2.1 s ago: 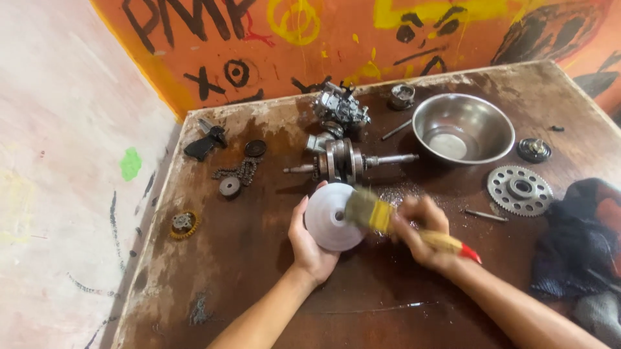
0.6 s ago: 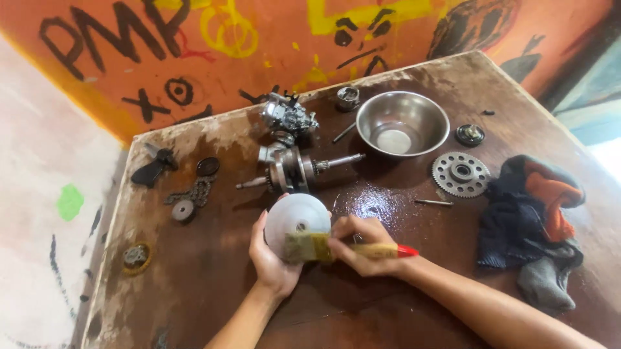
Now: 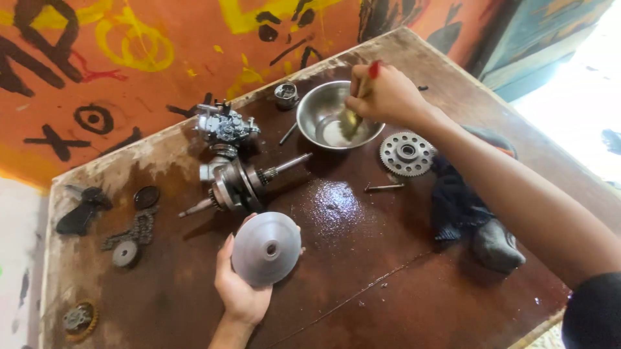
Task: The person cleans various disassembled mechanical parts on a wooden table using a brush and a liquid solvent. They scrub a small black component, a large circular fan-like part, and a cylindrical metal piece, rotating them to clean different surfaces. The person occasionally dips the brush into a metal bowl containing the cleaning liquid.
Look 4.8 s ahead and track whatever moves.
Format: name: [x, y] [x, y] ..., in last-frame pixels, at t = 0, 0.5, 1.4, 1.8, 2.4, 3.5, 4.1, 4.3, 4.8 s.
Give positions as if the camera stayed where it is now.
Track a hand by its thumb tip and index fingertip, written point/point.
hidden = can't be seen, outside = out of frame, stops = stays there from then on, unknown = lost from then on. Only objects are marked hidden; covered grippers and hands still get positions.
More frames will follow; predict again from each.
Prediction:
paintbrush with red-tipped wooden handle: [361, 100] [341, 135] [316, 243] [324, 240] [335, 244] [321, 256] [330, 230] [329, 235] [334, 242]
left hand: [228, 238]/[258, 216] [224, 236]/[257, 214] [232, 241]/[256, 212] [219, 245]/[244, 214] [212, 247]/[239, 215] [230, 237]/[258, 210] [225, 240]/[250, 212] [219, 242]/[246, 211] [207, 245]/[239, 212]
right hand: [346, 100]/[356, 93] [322, 128]/[332, 131] [298, 237]/[310, 236] [314, 227]/[324, 226] [323, 224]/[333, 227] [306, 244]/[314, 243] [314, 211]/[325, 215] [317, 214]/[328, 218] [321, 221]/[333, 225]

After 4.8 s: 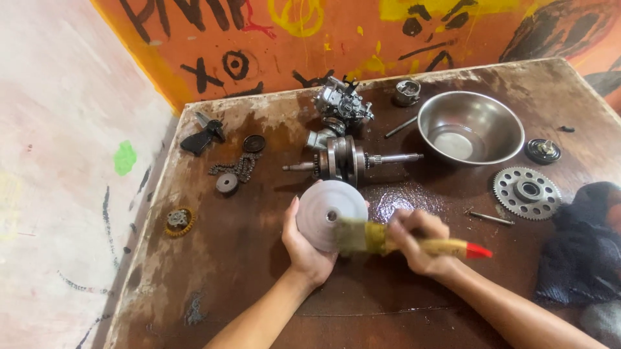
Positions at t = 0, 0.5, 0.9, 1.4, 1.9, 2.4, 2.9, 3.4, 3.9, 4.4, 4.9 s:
paintbrush with red-tipped wooden handle: [406, 241] [392, 252] [404, 225] [411, 239] [430, 227] [399, 238] [399, 241] [397, 239] [390, 245] [419, 215] [270, 237]
finned metal pulley disc: [332, 216] [341, 219] [347, 216] [339, 229] [333, 218] [350, 217] [349, 219] [349, 217] [347, 215] [334, 225] [183, 273]
left hand: [292, 198]/[325, 181] [307, 200]/[336, 178] [317, 199]/[345, 182] [318, 209]/[337, 181] [314, 203]/[319, 204] [301, 199]/[336, 177] [315, 199]/[337, 190] [322, 198]/[345, 178] [317, 195]/[343, 178] [330, 203]/[337, 195] [193, 243]/[192, 231]
right hand: [399, 217]/[411, 225] [385, 229]/[396, 234] [391, 213]/[399, 220] [402, 219]/[410, 230] [423, 210]/[429, 212] [386, 224]/[397, 222] [387, 227]/[400, 229] [389, 226]/[400, 225] [378, 232]/[390, 232] [428, 179]/[422, 202] [221, 229]/[241, 219]

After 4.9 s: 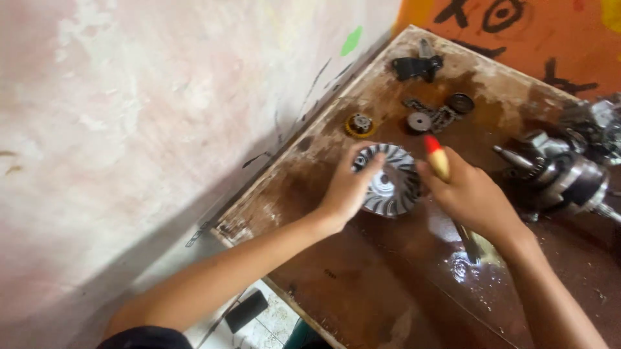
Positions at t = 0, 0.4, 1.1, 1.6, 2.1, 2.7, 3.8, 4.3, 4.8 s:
paintbrush with red-tipped wooden handle: [456, 206] [377, 181] [392, 175] outside outside outside outside [611, 323] [578, 335]
finned metal pulley disc: [385, 179] [319, 177] [350, 193] hidden hidden hidden [354, 210] stops
small metal piston: outside outside outside outside outside outside [563, 279] [545, 268] [550, 256]
left hand: [385, 158]/[378, 147] [313, 161]/[309, 148] [348, 172]/[348, 146] outside outside outside [559, 241]/[576, 279] [546, 227]/[562, 264] [546, 219]/[559, 241]
right hand: [420, 166]/[433, 169] [339, 157]/[346, 156] [379, 177]/[380, 162] outside outside outside outside outside [616, 341]/outside

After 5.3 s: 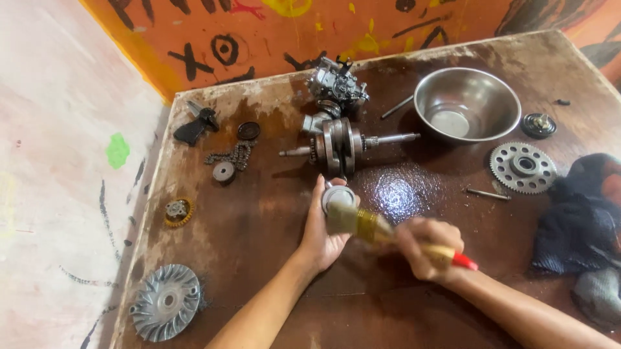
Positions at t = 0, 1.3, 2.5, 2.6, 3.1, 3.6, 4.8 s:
paintbrush with red-tipped wooden handle: [393, 236] [401, 211] [401, 206] [396, 224] [407, 224] [401, 233] [400, 241]
right hand: [411, 224]/[412, 234] [413, 216]/[420, 224] [413, 215]/[419, 222] [412, 218]/[417, 223] [410, 219]/[423, 220] [405, 215]/[416, 225] [390, 217]/[396, 230]

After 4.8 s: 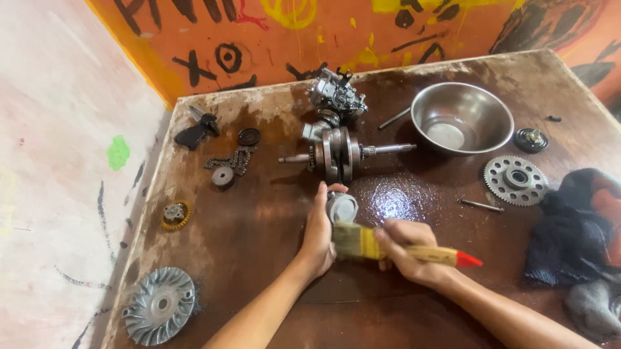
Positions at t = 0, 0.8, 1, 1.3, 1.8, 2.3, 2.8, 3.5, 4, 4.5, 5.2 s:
paintbrush with red-tipped wooden handle: [398, 247] [403, 232] [395, 240] [407, 231] [410, 225] [406, 226] [393, 225] [401, 215] [395, 219] [394, 220] [400, 216]
small metal piston: [342, 208] [344, 208] [342, 207] [338, 207] [341, 209] [340, 207] [339, 198] stops
left hand: [319, 186]/[343, 191] [323, 189]/[346, 194] [322, 186]/[346, 191] [314, 187]/[345, 192] [321, 189]/[348, 194] [319, 190]/[344, 194] [316, 177]/[343, 179] [320, 177]/[350, 181] [317, 174]/[345, 176] stops
right hand: [388, 223]/[394, 235] [387, 214]/[402, 231] [386, 219]/[394, 234] [391, 214]/[403, 228] [393, 211]/[407, 225] [388, 211]/[399, 222] [376, 213]/[370, 205] [390, 199]/[386, 192] stops

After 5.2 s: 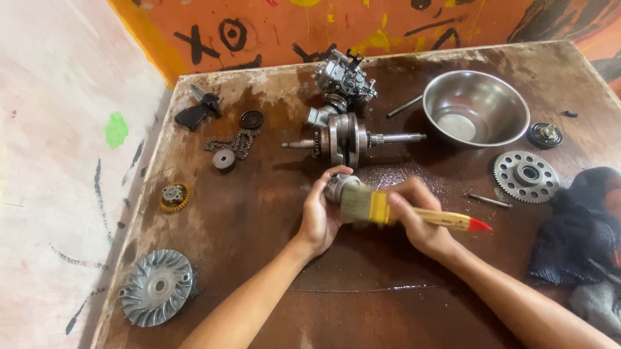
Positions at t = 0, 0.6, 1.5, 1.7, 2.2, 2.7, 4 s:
paintbrush with red-tipped wooden handle: [408, 212] [410, 213] [407, 236] [412, 219] [400, 233] [398, 237] [410, 216]
small metal piston: [341, 188] [343, 186] [333, 188] [331, 188] [346, 195] [342, 198] [343, 202]
left hand: [326, 170]/[349, 169] [326, 177]/[350, 168] [346, 181]/[345, 166] [314, 171]/[338, 171] [331, 176]/[353, 177] [323, 178]/[353, 178] [318, 179]/[352, 185]
right hand: [394, 197]/[390, 190] [395, 199]/[392, 193] [396, 210]/[399, 203] [400, 206]/[400, 198] [389, 215]/[391, 207] [389, 216]/[391, 210] [392, 203]/[392, 202]

